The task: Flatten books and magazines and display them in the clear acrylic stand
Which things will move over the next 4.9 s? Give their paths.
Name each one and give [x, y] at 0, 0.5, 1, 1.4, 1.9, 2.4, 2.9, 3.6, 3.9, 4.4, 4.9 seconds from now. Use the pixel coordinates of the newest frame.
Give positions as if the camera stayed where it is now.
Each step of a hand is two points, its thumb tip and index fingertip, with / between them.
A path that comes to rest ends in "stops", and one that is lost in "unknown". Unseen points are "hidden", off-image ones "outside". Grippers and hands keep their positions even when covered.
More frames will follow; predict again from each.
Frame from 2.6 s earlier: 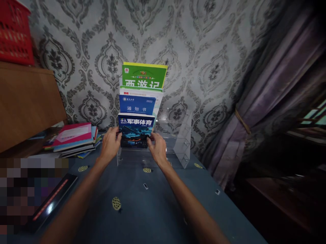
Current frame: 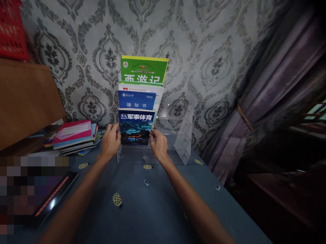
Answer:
black and red book with Great Wall cover: [39, 194] [39, 194] [39, 194] [39, 194] [39, 194] [39, 194] [39, 194] [32, 192] [27, 194] [52, 209] [74, 230]
left hand: [118, 132]/[121, 124] [117, 131]/[120, 126] [117, 135]/[121, 130] [118, 132]/[121, 130] [119, 129]/[121, 127] [120, 127]/[120, 122] [119, 130]/[119, 125] [62, 179]/[60, 170] [56, 186]/[50, 173] [91, 207]/[87, 187] [112, 238]/[120, 215]
right hand: [151, 135]/[147, 130] [150, 136]/[147, 131] [150, 137]/[147, 132] [150, 138]/[147, 133] [149, 134]/[148, 130] [150, 132]/[152, 128] [131, 141]/[126, 132] [130, 143]/[125, 136] [126, 151]/[120, 148] [97, 193]/[91, 187] [103, 199]/[97, 193]

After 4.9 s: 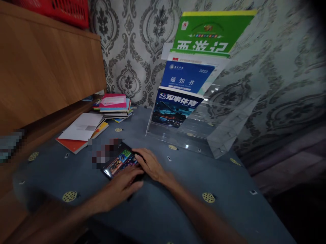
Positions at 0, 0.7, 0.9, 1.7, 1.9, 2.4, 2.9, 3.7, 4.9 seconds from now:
black and red book with Great Wall cover: [120, 165] [139, 175] [139, 175] [137, 175] [137, 175] [136, 175] [137, 174] [134, 171] [147, 160]
left hand: [141, 181]/[147, 171] [129, 169]/[133, 158] [128, 169]/[132, 157] [136, 156]/[135, 146] [136, 148]/[136, 144] [144, 141]/[141, 140] [143, 153]/[145, 154] [146, 197]/[160, 178] [152, 158]/[150, 163]
right hand: [135, 156]/[130, 151] [134, 172]/[129, 167] [130, 177]/[127, 165] [135, 183]/[134, 165] [135, 183]/[134, 165] [134, 185]/[134, 165] [136, 184]/[135, 166] [161, 172]/[151, 163] [171, 165]/[159, 167]

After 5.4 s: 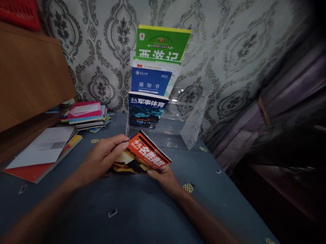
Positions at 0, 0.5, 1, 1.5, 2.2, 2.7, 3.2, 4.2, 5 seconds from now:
black and red book with Great Wall cover: [138, 157] [139, 176] [138, 181] stops
left hand: [130, 143]/[130, 152] [129, 154]/[124, 157] [119, 156]/[122, 153] [117, 154]/[124, 151] [118, 154]/[125, 152] [122, 156]/[125, 152] [138, 165]/[141, 154] [150, 215]/[165, 211] [133, 160]/[139, 158]
right hand: [147, 171]/[142, 165] [152, 165]/[148, 168] [151, 165]/[158, 173] [113, 177]/[115, 169] [134, 162]/[130, 157] [152, 160]/[146, 154] [156, 157]/[150, 146] [155, 158]/[150, 147] [130, 186]/[125, 175]

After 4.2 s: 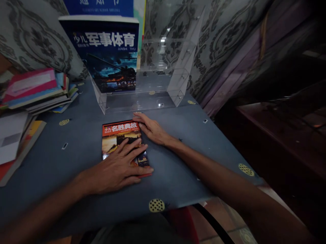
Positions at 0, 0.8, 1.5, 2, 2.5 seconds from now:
left hand: [140, 178]/[154, 171] [115, 133]/[122, 129] [113, 134]/[121, 128] [111, 132]/[115, 124] [103, 126]/[101, 119]
right hand: [139, 124]/[132, 114] [116, 159]/[109, 150] [121, 152]/[115, 148] [129, 137]/[127, 128] [130, 137]/[127, 128]

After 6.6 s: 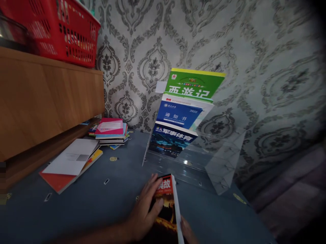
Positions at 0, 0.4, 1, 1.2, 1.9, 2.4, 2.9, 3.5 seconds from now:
black and red book with Great Wall cover: [159, 217] [160, 221] [152, 238] [154, 242] outside [149, 227] [146, 228] [145, 230]
left hand: [162, 199]/[162, 179] [163, 206]/[166, 185] [160, 210]/[163, 189] [161, 210]/[163, 195] [173, 222]/[161, 226] [148, 188]/[148, 179] [148, 176]/[143, 183] [143, 183]/[141, 176]

